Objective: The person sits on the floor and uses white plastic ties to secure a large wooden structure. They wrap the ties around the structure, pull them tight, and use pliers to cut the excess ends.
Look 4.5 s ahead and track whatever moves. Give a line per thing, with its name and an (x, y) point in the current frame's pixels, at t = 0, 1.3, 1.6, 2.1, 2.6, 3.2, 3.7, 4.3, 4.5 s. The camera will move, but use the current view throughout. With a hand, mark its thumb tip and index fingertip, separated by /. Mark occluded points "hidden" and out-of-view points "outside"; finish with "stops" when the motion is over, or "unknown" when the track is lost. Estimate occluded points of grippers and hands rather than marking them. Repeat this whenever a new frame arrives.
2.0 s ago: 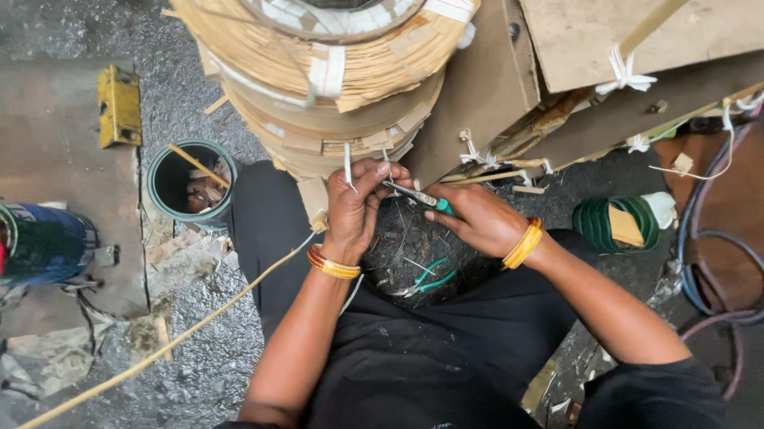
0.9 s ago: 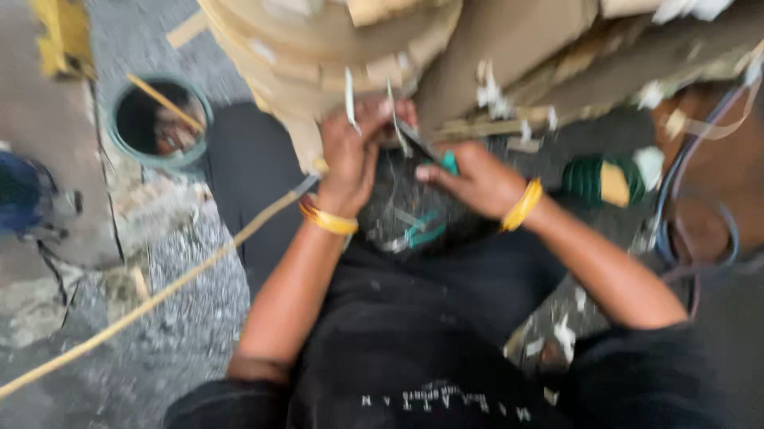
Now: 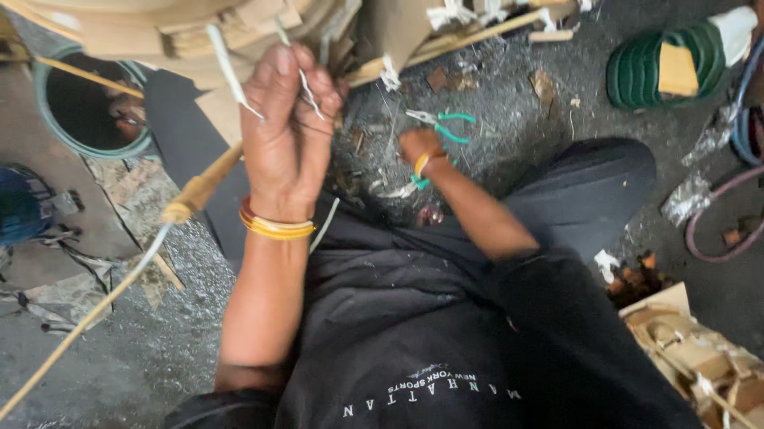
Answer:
green-handled pliers: (419, 180) (405, 203) stops
short white sleeve tube: hidden (371, 144) (379, 146) (371, 101) (379, 111) (381, 105) (363, 104) (375, 101) (365, 92)
left hand: (284, 58)/(303, 70) (302, 42)/(327, 37) (308, 40)/(330, 35) (310, 41)/(331, 30) (296, 42)/(328, 31) (296, 42)/(331, 29) (300, 39)/(313, 39) (315, 44)/(338, 38) (310, 39)/(329, 42)
right hand: (405, 148)/(408, 145) (354, 131)/(337, 92) (355, 117)/(343, 95) (340, 86)/(335, 83) (343, 77)/(328, 84) (340, 57)/(328, 79) (335, 100)/(336, 101) (341, 93)/(337, 104) (331, 107)/(328, 111)

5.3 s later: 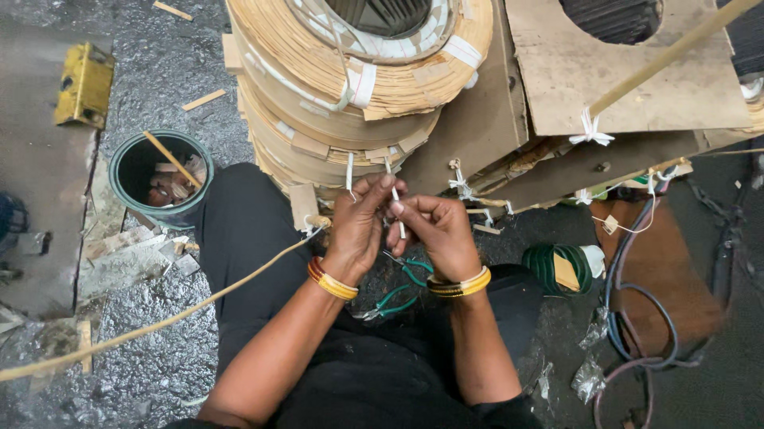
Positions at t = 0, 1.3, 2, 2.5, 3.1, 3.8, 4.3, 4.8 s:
short white sleeve tube: (398, 207) (385, 205) (388, 187) (388, 182) (389, 179) (390, 181) (387, 179) (386, 170)
left hand: (383, 176)/(396, 178) (381, 167)/(393, 177) (379, 172)/(395, 181) (378, 164)/(396, 177) (381, 161)/(401, 171) (302, 199)/(329, 186) (351, 200)/(374, 194) (379, 191)/(387, 186)
right hand: (398, 206)/(388, 215) (390, 207)/(377, 224) (396, 202)/(384, 213) (397, 195)/(383, 204) (397, 192)/(383, 196) (397, 205)/(385, 192) (382, 202)/(382, 191) (373, 199)/(376, 188)

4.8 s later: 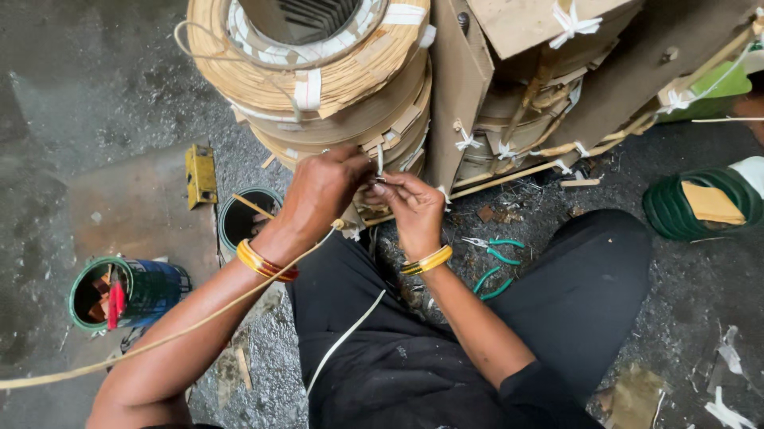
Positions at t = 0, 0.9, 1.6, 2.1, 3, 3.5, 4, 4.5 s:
green-handled pliers: (494, 247) (494, 247) (494, 247) (494, 247) (494, 247) (475, 246) (485, 246) (458, 260)
right hand: (378, 189)/(377, 178) (379, 178)/(370, 183) (380, 179)/(368, 184) (378, 186)/(382, 173) (387, 192)/(375, 188) (470, 243)/(472, 232) (493, 253)/(488, 238) (451, 272)/(457, 264)

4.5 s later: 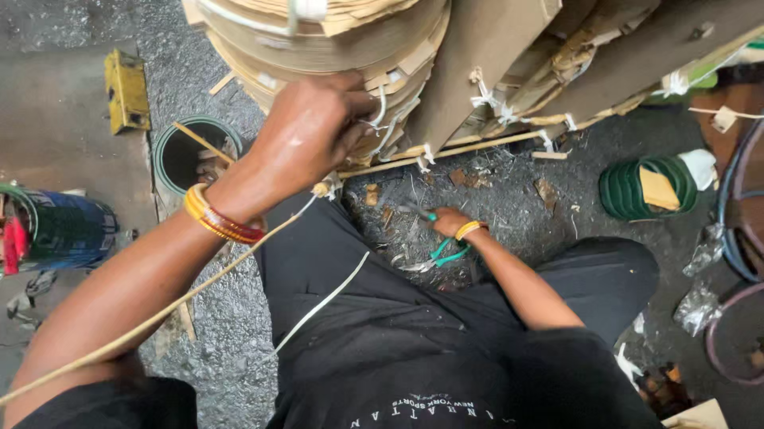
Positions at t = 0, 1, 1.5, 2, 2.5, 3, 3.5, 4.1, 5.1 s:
green-handled pliers: (424, 213) (401, 164) (402, 169) (393, 186) (404, 151) (399, 154) (389, 170) (411, 162) (412, 138)
short white sleeve tube: (381, 106) (376, 102) (375, 99) (375, 101) (375, 98) (374, 98) (374, 100) (377, 95) (376, 87)
left hand: (361, 131)/(364, 118) (358, 126)/(359, 115) (355, 121)/(360, 114) (347, 125)/(356, 119) (360, 123)/(355, 116) (357, 123)/(356, 115) (347, 128)/(352, 119) (359, 126)/(360, 113) (358, 113)/(360, 99)
right hand: (424, 227)/(429, 219) (388, 184)/(388, 171) (387, 185)/(393, 200) (386, 207)/(365, 215) (419, 172)/(418, 125) (386, 170)/(394, 157) (375, 192)/(370, 180) (411, 175)/(411, 141) (419, 145)/(440, 111)

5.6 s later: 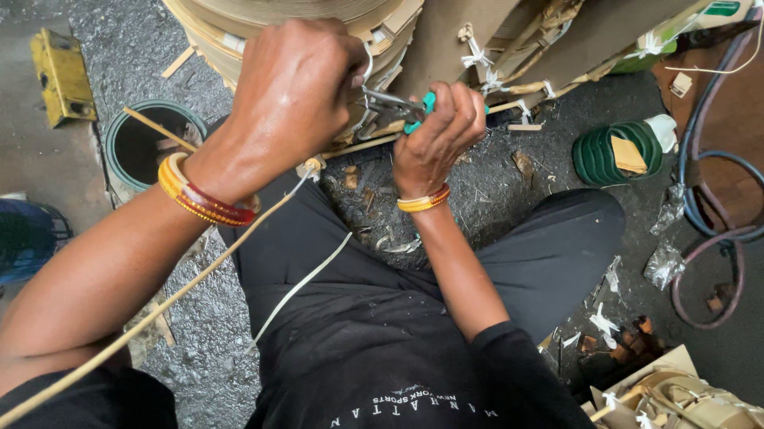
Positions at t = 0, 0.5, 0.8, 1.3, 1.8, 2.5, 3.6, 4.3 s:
green-handled pliers: (406, 108) (401, 109) (391, 117) (367, 130) (378, 120) (403, 150) (405, 147) (379, 173)
right hand: (421, 99)/(442, 80) (399, 96)/(430, 88) (381, 109)/(412, 100) (344, 133)/(366, 126) (374, 129)/(394, 89) (394, 172)/(391, 173) (389, 165)/(404, 178) (389, 184)/(371, 206)

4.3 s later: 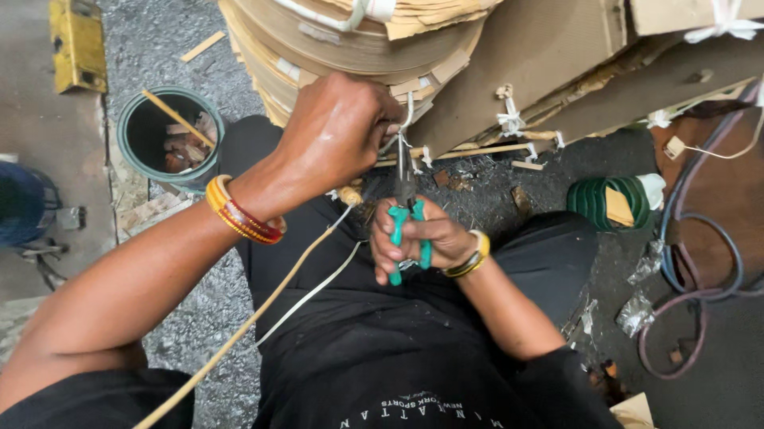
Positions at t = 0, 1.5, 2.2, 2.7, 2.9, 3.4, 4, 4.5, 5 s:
green-handled pliers: (406, 205) (429, 185) (436, 189) (415, 206) (406, 207) (434, 179) (438, 171) (440, 158) (425, 171)
right hand: (415, 218)/(392, 234) (418, 212)/(416, 196) (422, 206)/(434, 216) (420, 203)/(408, 241) (402, 223)/(381, 238) (431, 205)/(441, 181) (463, 205)/(476, 180) (475, 182)/(494, 185) (410, 189)/(432, 209)

